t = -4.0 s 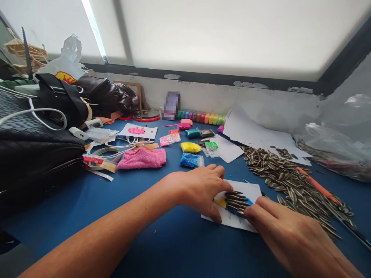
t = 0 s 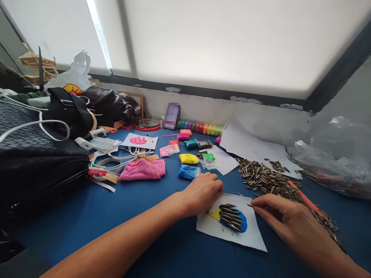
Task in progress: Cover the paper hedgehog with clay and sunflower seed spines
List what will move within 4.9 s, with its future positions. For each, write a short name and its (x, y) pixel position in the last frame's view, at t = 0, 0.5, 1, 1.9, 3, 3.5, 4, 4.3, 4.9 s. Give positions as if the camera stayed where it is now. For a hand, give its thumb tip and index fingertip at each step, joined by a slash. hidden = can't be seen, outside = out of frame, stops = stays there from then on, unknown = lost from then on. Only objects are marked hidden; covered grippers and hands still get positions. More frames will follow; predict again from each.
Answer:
paper with clay hedgehog: (231, 220) (228, 213) stops
striped sunflower seed: (251, 205) (247, 206) (243, 205) (236, 203) stops
left hand: (220, 193)/(220, 195) (216, 187)/(218, 190) (222, 224)/(233, 195) (223, 233)/(235, 203) (223, 234)/(234, 203) (223, 235)/(234, 202) (226, 235)/(235, 203) stops
right hand: (252, 205)/(251, 211) (252, 207)/(247, 213) (247, 204)/(239, 207) (242, 203)/(235, 207) (240, 203)/(237, 213) (244, 203)/(236, 203) (264, 193)/(261, 195) (260, 195)/(256, 198) (261, 195)/(253, 193)

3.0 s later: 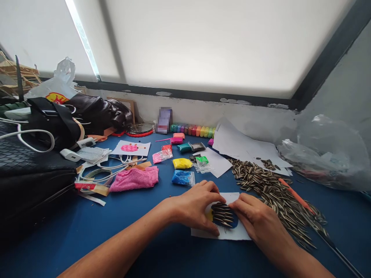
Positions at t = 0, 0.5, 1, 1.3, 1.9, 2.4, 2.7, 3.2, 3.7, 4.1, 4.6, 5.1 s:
striped sunflower seed: hidden hidden hidden hidden (250, 194) (242, 210) (244, 214) (236, 211) (233, 210) stops
right hand: (233, 205)/(231, 216) (237, 205)/(230, 206) (256, 192)/(254, 194) (253, 195)/(249, 198) (252, 196)/(245, 194) (247, 209)/(236, 213) (244, 210)/(240, 217) (242, 210)/(238, 216) (240, 210)/(234, 214) (239, 209)/(235, 216) (239, 205)/(238, 218) (249, 200)/(248, 206)

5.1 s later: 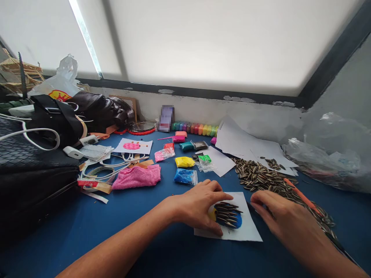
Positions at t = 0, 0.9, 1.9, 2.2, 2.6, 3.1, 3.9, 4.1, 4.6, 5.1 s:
striped sunflower seed: hidden hidden (257, 200) (243, 215) (244, 215) (255, 212) (237, 209) (238, 210) (237, 209) (236, 207)
left hand: (223, 240)/(234, 200) (219, 237)/(233, 196) stops
right hand: (254, 200)/(253, 206) (259, 192)/(258, 197) (257, 201)/(251, 197) (253, 203)/(250, 209) (247, 216)/(249, 218) (259, 212)/(263, 220) (241, 208)/(238, 213) (243, 207)/(242, 215) (241, 209)/(241, 217) (242, 206)/(239, 214)

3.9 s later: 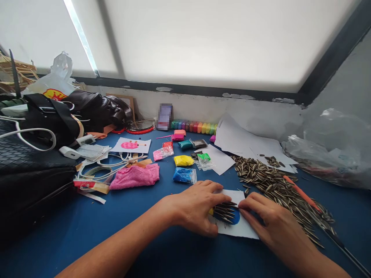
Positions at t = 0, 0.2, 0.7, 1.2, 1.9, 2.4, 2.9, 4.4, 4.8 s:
left hand: (218, 234)/(233, 202) (217, 233)/(232, 203) (216, 234)/(232, 195) (217, 234)/(233, 200) (218, 233)/(233, 203) (217, 232)/(232, 201) (216, 233)/(224, 197) (217, 231)/(224, 193) (216, 232)/(222, 197)
right hand: (241, 207)/(238, 212) (243, 205)/(242, 214) (241, 207)/(241, 215) (241, 205)/(239, 213) (238, 204)/(238, 214) (242, 204)/(242, 214) (244, 197)/(242, 204) (225, 186)/(230, 197) (228, 191)/(227, 196)

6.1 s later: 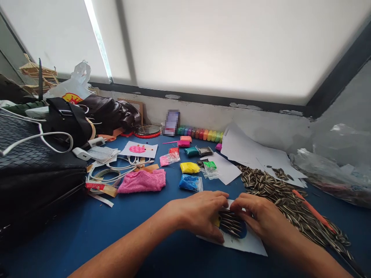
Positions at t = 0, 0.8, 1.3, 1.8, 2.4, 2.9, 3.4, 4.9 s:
left hand: (222, 246)/(228, 216) (223, 247)/(229, 214) (224, 247)/(229, 213) (224, 247)/(231, 211) (229, 256)/(235, 211) (231, 252)/(236, 214) (232, 252)/(237, 209) (230, 249)/(240, 206)
right hand: (237, 209)/(231, 218) (232, 207)/(228, 218) (240, 207)/(231, 215) (266, 201)/(260, 203) (265, 217)/(265, 223) (272, 212)/(269, 209) (275, 220)/(278, 225) (255, 199)/(252, 204)

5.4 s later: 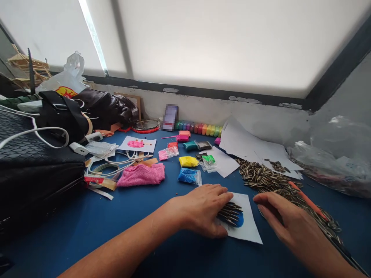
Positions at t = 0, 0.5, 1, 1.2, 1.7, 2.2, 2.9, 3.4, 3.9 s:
striped sunflower seed: hidden (253, 217) (252, 214) (246, 212) (240, 211) stops
right hand: (258, 203)/(253, 204) (256, 215)/(253, 222) (258, 213)/(250, 217) (252, 216)/(246, 216) (247, 212)/(242, 216) (246, 213)/(240, 216) (245, 212)/(242, 221) (264, 202)/(263, 207) (265, 209)/(254, 205)

